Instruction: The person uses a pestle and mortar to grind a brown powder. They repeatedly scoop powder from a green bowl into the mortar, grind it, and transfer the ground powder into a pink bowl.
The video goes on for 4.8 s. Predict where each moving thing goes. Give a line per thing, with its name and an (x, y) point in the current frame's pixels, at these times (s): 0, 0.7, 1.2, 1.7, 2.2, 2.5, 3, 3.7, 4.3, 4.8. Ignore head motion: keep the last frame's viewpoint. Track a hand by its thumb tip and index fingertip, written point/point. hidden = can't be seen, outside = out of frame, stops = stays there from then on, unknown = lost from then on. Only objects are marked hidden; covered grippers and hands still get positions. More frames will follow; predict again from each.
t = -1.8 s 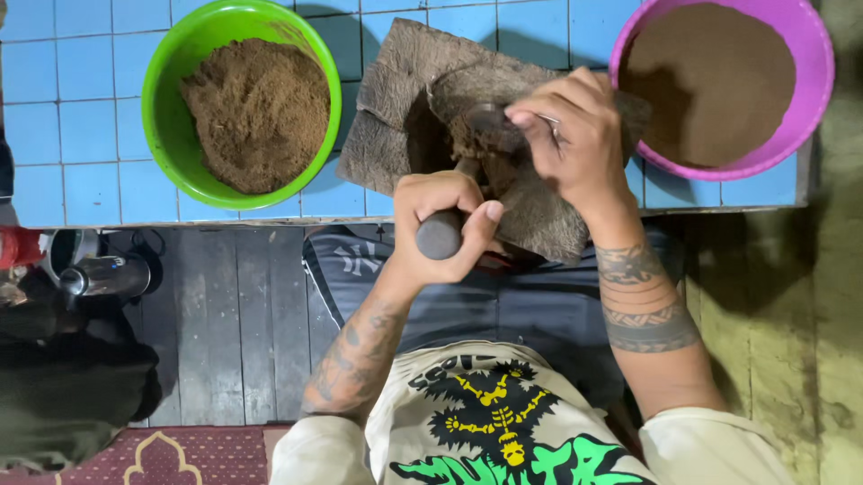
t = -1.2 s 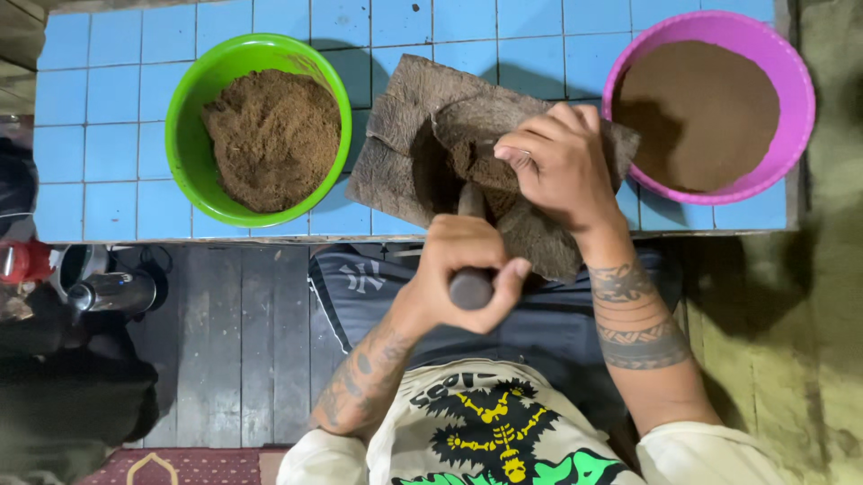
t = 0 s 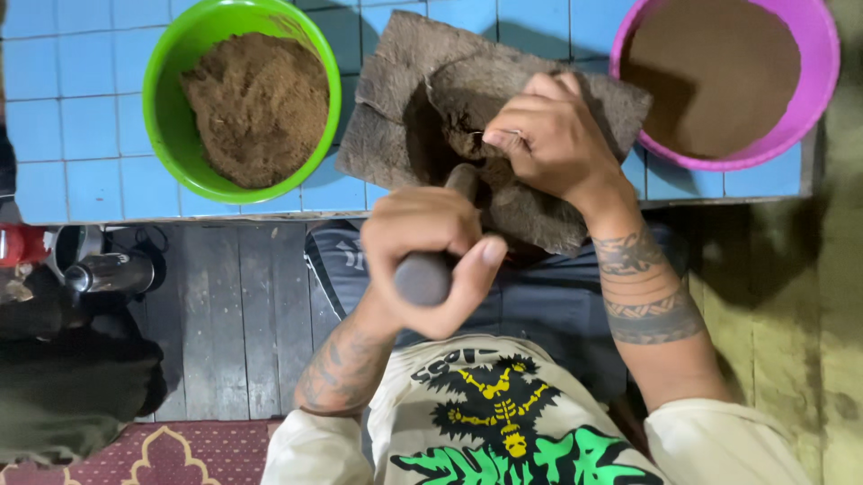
dark wooden pestle: (446, 216) (447, 206) (451, 205) (423, 189) (446, 198) (448, 198) (451, 194) (452, 191) (443, 204) (445, 201)
metal spoon: (496, 133) (519, 121) (516, 108) (521, 139) (506, 113) (505, 113) (495, 112) (503, 119) (508, 114) (521, 105)
left hand: (502, 238)/(453, 275) (493, 209)/(462, 246) (507, 222)/(465, 256) (468, 174)/(424, 220) (487, 221)/(456, 249) (487, 222)/(455, 248) (487, 218)/(455, 244) (487, 218)/(457, 246) (480, 234)/(455, 259) (484, 224)/(459, 252)
right hand: (485, 137)/(490, 144) (534, 108)/(525, 121) (522, 103)/(518, 106) (521, 121)/(522, 137) (497, 122)/(504, 121) (497, 125)/(499, 120) (497, 126)/(489, 117) (496, 122)/(498, 122) (511, 116)/(509, 120) (519, 110)/(522, 107)

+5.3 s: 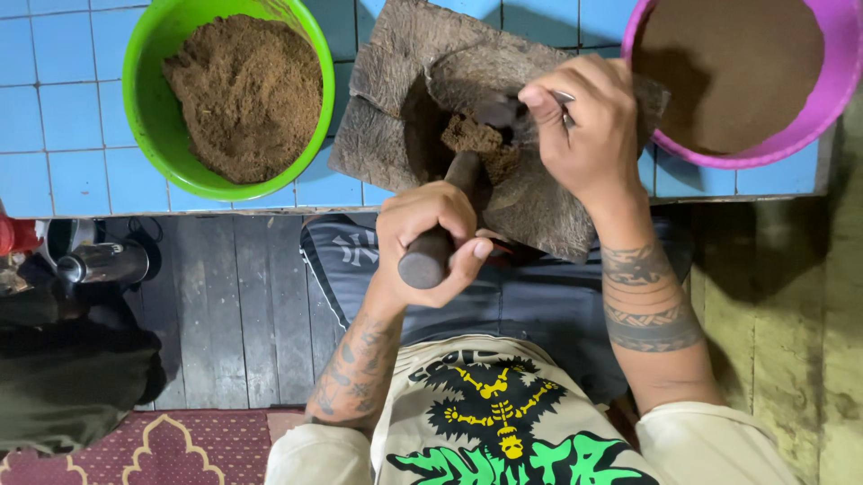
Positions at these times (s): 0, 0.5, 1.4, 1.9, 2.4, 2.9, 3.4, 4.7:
dark wooden pestle: (448, 205) (453, 244) (457, 213) (465, 219) (451, 212) (457, 223) (448, 210) (468, 214)
metal spoon: (526, 105) (522, 94) (513, 108) (504, 116) (504, 115) (508, 129) (508, 119) (529, 92)
left hand: (490, 238)/(457, 246) (496, 293)/(447, 314) (502, 223)/(449, 267) (518, 240)/(477, 274) (499, 237)/(458, 272) (511, 249)/(465, 281) (486, 212)/(440, 257) (518, 248)/(480, 285)
right hand: (528, 95)/(531, 102) (527, 85)/(532, 83) (515, 98)/(514, 110) (505, 110)/(504, 117) (511, 108)/(510, 114) (502, 123)/(484, 129) (514, 114)/(506, 122) (552, 99)/(528, 95)

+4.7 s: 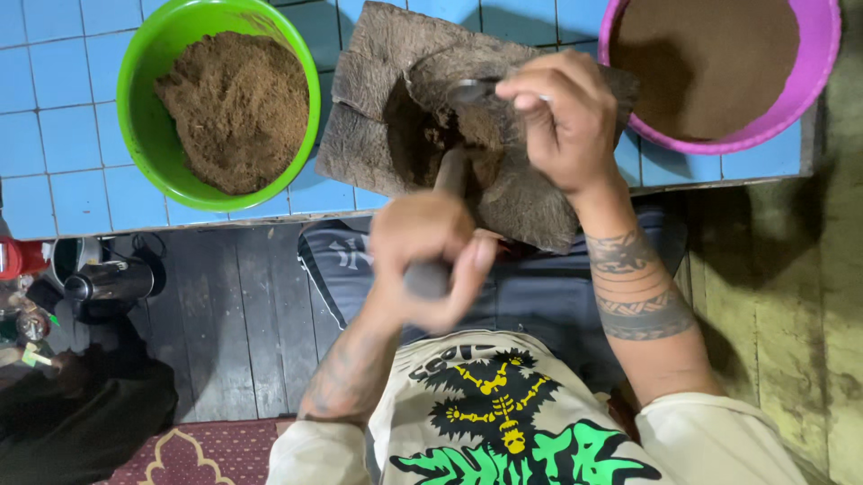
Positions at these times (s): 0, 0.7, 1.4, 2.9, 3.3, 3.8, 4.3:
dark wooden pestle: (442, 209) (440, 206) (432, 249) (418, 201) (414, 154) (437, 195) (437, 195)
metal spoon: (502, 90) (486, 102) (495, 105) (487, 123) (494, 122) (503, 121) (495, 90)
left hand: (490, 238)/(459, 276) (487, 218)/(449, 257) (482, 308)/(436, 335) (456, 179)/(422, 227) (448, 93)/(417, 149) (475, 193)/(451, 235) (481, 201)/(449, 237)
right hand: (523, 96)/(502, 94) (495, 103)/(474, 105) (492, 101)/(484, 105) (508, 110)/(490, 125) (499, 119)/(481, 125) (489, 110)/(484, 119) (502, 97)/(485, 82)

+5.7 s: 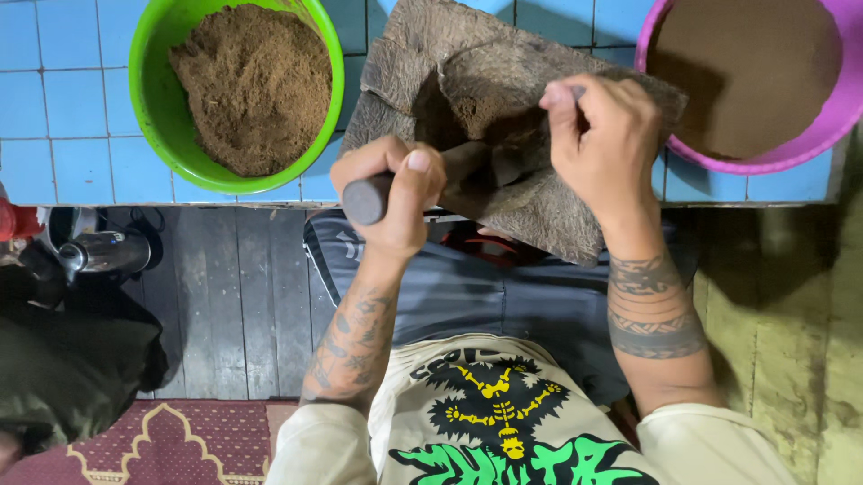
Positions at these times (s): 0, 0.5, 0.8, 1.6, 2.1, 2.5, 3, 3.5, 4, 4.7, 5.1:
dark wooden pestle: (429, 174) (519, 83) (487, 89) (402, 197) (424, 187) (423, 183) (424, 186) (425, 183) (418, 185) stops
metal spoon: (542, 129) (535, 139) (577, 111) (535, 107) (567, 85) (570, 72) (542, 81) (530, 103) (558, 79) (557, 76) (539, 74)
left hand: (421, 149)/(400, 193) (595, 6)/(533, 44) (560, 4)/(499, 59) (304, 185)/(320, 215) (380, 182)/(382, 210) (379, 182)/(380, 209) (383, 182)/(381, 210) (383, 184)/(378, 210) (380, 184)/(381, 210) (381, 184)/(382, 211) (409, 186)/(410, 223)
right hand: (554, 85)/(549, 103) (557, 99)/(567, 120) (638, 60)/(615, 71) (532, 89)/(532, 84) (634, 40)/(626, 39) (640, 40)/(627, 43) (553, 74)/(549, 72) (551, 73)/(546, 77) (621, 52)/(607, 57) (620, 60)/(608, 59) (560, 64)/(557, 51)

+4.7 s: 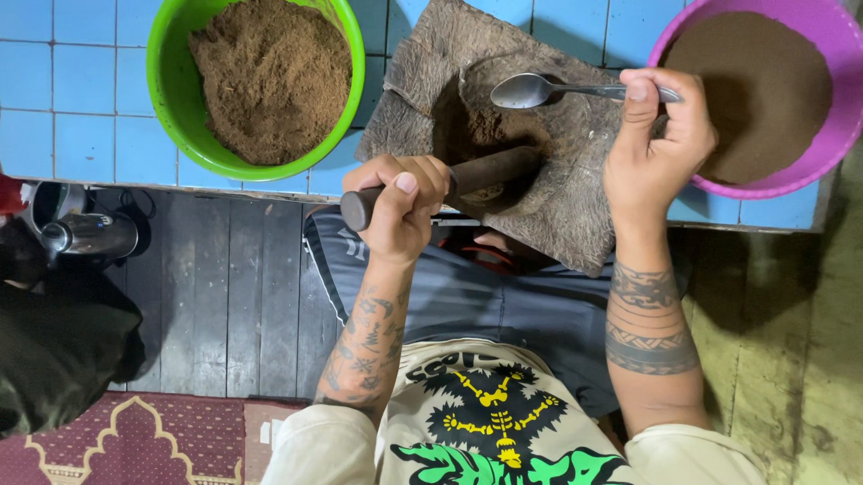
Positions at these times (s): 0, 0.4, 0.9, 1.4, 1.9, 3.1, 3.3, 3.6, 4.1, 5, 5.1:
dark wooden pestle: (445, 181) (450, 185) (512, 166) (534, 149) (562, 142) (617, 124) (620, 120) (617, 119) (612, 123) stops
metal spoon: (583, 89) (565, 86) (580, 103) (615, 81) (626, 62) (245, 75) (237, 60) (243, 68) (262, 86) (234, 85) (232, 83)
left hand: (410, 177)/(406, 204) (441, 179)/(435, 217) (567, 186)/(538, 151) (585, 161)/(593, 126) (582, 156)/(606, 101) (233, 47)/(190, 53) (209, 51)/(190, 53) (226, 56)/(229, 57) (253, 72)/(255, 77) (198, 73)/(197, 79) (193, 72)/(192, 77)
right hand: (645, 78)/(631, 77) (587, 77)/(583, 66) (579, 101)/(567, 88) (611, 72)/(598, 69) (565, 161)/(587, 103) (739, 88)/(760, 65) (729, 81)/(757, 59) (728, 84)/(756, 61) (727, 82)/(759, 62) (703, 78)/(745, 49) (700, 78)/(743, 49)

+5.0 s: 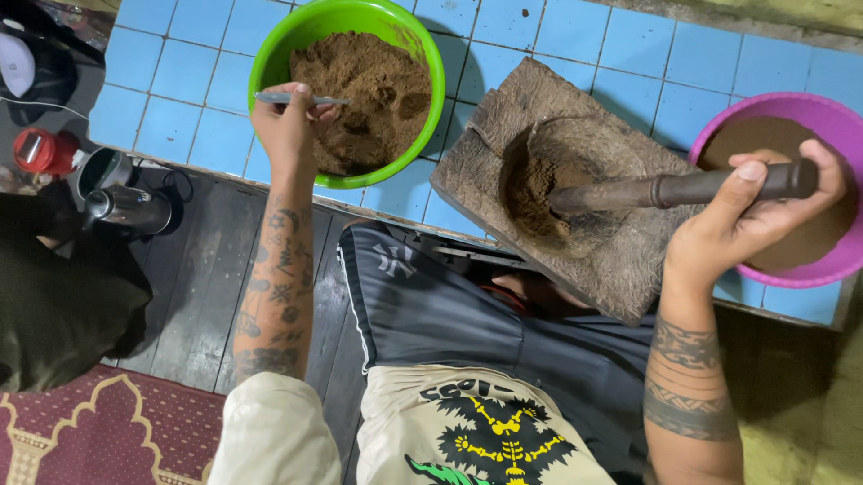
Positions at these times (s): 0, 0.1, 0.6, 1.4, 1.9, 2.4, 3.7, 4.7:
dark wooden pestle: (674, 190) (672, 190) (677, 190) (696, 190) (689, 189) (681, 188) (683, 189) (692, 190)
metal spoon: (330, 101) (330, 99) (352, 73) (543, 146) (543, 145) (294, 113) (317, 100) (518, 116)
left hand: (304, 86)/(301, 91) (301, 85)/(298, 88) (328, 52)/(321, 49) (545, 139)/(556, 139) (543, 139)/(543, 137) (278, 98)/(282, 97) (287, 81)/(288, 83) (509, 91)/(508, 88)

